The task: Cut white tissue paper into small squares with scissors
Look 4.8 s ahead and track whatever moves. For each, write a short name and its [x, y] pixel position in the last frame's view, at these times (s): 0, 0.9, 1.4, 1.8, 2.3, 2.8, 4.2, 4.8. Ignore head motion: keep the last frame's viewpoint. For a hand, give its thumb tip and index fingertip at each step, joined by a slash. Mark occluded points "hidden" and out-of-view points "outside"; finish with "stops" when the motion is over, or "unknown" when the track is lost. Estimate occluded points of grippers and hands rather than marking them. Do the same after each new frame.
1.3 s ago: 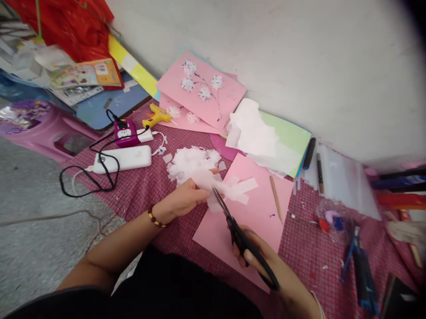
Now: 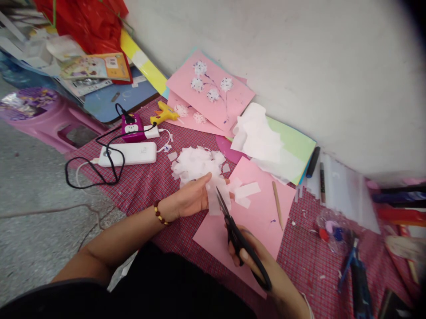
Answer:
black-handled scissors: [235, 234] [234, 230] [235, 233] [236, 231] [235, 230] [234, 232] [232, 230] [229, 227]
left hand: [212, 174]/[230, 183] [216, 179]/[226, 181] [219, 210]/[233, 194] [224, 211]/[234, 192] [226, 207]/[234, 188] [220, 195]/[223, 177] [223, 191]/[217, 192] [221, 185]/[214, 191]
right hand: [239, 249]/[229, 245] [233, 242]/[225, 236] [242, 249]/[227, 236] [238, 248]/[225, 228] [234, 244]/[226, 230] [241, 254]/[225, 236] [234, 245]/[223, 229] [234, 243]/[221, 228]

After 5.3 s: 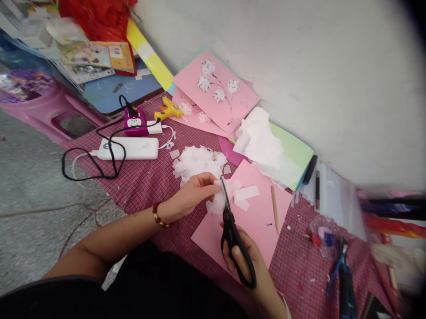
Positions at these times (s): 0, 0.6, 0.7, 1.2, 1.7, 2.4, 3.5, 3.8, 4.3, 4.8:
black-handled scissors: [230, 228] [231, 262] [236, 277] [269, 259] [252, 293] [246, 259] [229, 218] [225, 206] [226, 204] [222, 211]
white tissue paper sheet: [218, 197] [215, 225] [217, 230] [230, 251] [239, 265] [225, 209] [205, 172] [202, 176] [204, 175] [206, 171]
left hand: [223, 189]/[218, 188] [222, 216]/[215, 206] [225, 217]/[215, 209] [241, 229]/[231, 218] [248, 261]/[289, 230] [228, 208]/[218, 203] [203, 167]/[213, 157] [207, 171]/[214, 162] [207, 172]/[216, 160] [199, 176]/[215, 154]
right hand: [231, 243]/[220, 228] [250, 294]/[215, 256] outside/[218, 263] [259, 272]/[264, 244] [259, 275]/[262, 258] [248, 260]/[245, 245] unknown

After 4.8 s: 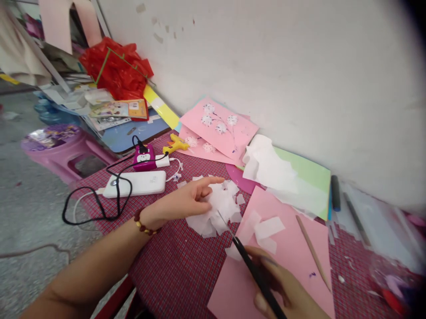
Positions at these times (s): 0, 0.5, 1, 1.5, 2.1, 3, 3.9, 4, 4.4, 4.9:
black-handled scissors: [246, 259] [242, 255] [243, 256] [275, 309] outside [273, 314] [275, 305] [275, 304] [256, 273] [252, 260]
white tissue paper sheet: [218, 203] [219, 206] [220, 205] [215, 203] [222, 212] [227, 230] [221, 209] [221, 211] stops
left hand: [212, 210]/[226, 183] [205, 218]/[225, 186] [206, 219]/[228, 191] [214, 205]/[223, 183] [226, 213]/[232, 199] [231, 237]/[233, 242] [222, 220]/[235, 200] [224, 223]/[238, 205] [224, 221]/[232, 209] [219, 226]/[222, 228]
right hand: [252, 296]/[237, 251] [245, 290]/[235, 245] [243, 284]/[233, 253] outside/[281, 303] [213, 226]/[215, 224] outside/[280, 310] unknown

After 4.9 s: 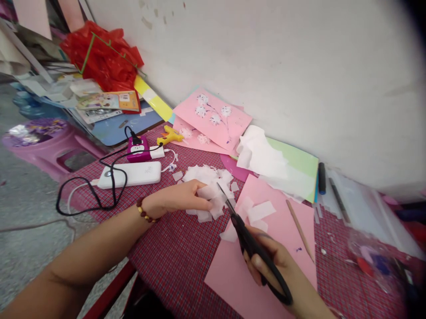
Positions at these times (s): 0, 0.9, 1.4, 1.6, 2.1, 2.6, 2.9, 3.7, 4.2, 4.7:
black-handled scissors: [244, 233] [247, 242] [248, 246] [245, 242] [247, 239] [277, 244] [282, 250] [254, 250] [259, 239] [257, 244]
white tissue paper sheet: [213, 196] [215, 192] [219, 199] [218, 205] [217, 203] hidden hidden hidden hidden hidden
short white tissue piece: hidden hidden hidden hidden hidden hidden [232, 202] [227, 199] [220, 207] [224, 196]
left hand: [214, 209]/[217, 211] [213, 185]/[209, 191] [215, 209]/[212, 220] [212, 210]/[211, 219] [214, 200]/[209, 209] [220, 215]/[232, 206] [221, 210]/[225, 212] [228, 195]/[219, 197] [230, 196]/[220, 199] [226, 208]/[228, 191]

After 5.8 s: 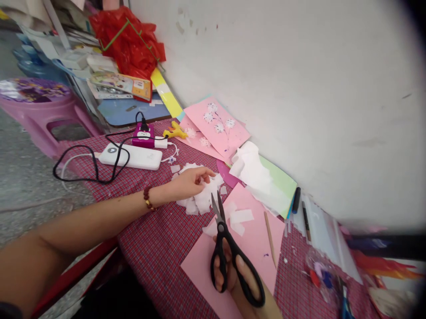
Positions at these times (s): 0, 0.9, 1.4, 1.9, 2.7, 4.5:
black-handled scissors: [226, 237] [223, 233] [228, 235] [260, 264] [260, 283] [214, 241]
long white tissue strip: [216, 223] [216, 223] [216, 223] [216, 223] [216, 223] [175, 173]
left hand: [202, 189]/[215, 179] [211, 196]/[217, 183] [203, 185]/[215, 174] [185, 171]/[188, 172] [199, 176]/[198, 167] [180, 171]/[179, 171]
right hand: [238, 255]/[217, 244] [229, 248]/[214, 249] [249, 252]/[219, 234] [278, 299]/[256, 272] [270, 306]/[249, 276] [229, 262]/[208, 255]

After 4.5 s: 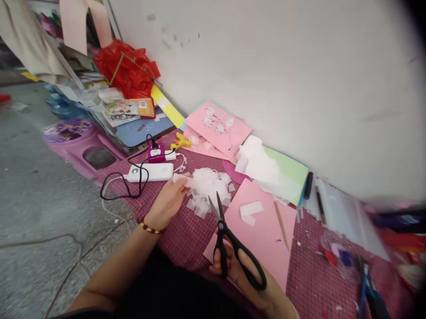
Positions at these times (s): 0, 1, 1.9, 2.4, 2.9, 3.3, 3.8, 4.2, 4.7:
black-handled scissors: [224, 233] [207, 217] [208, 219] [203, 216] [207, 214] [208, 212] [210, 217] [209, 213] [213, 211]
long white tissue strip: [186, 181] [178, 195] [175, 184] [179, 192] [184, 193] [190, 195] [188, 183] [192, 190] [191, 184]
left hand: [189, 180]/[188, 179] [175, 194]/[173, 193] [173, 181]/[173, 177] [177, 190]/[177, 187] [183, 190]/[183, 187] [187, 191]/[184, 191] [186, 181]/[182, 181] [193, 188]/[190, 188] [190, 184]/[186, 184]
right hand: [237, 248]/[221, 244] [209, 222]/[202, 220] [217, 229]/[205, 232] [203, 223]/[198, 224] [207, 217]/[199, 219] [208, 219]/[202, 228] [218, 226]/[206, 228] [212, 221]/[203, 217] [219, 221]/[208, 221]

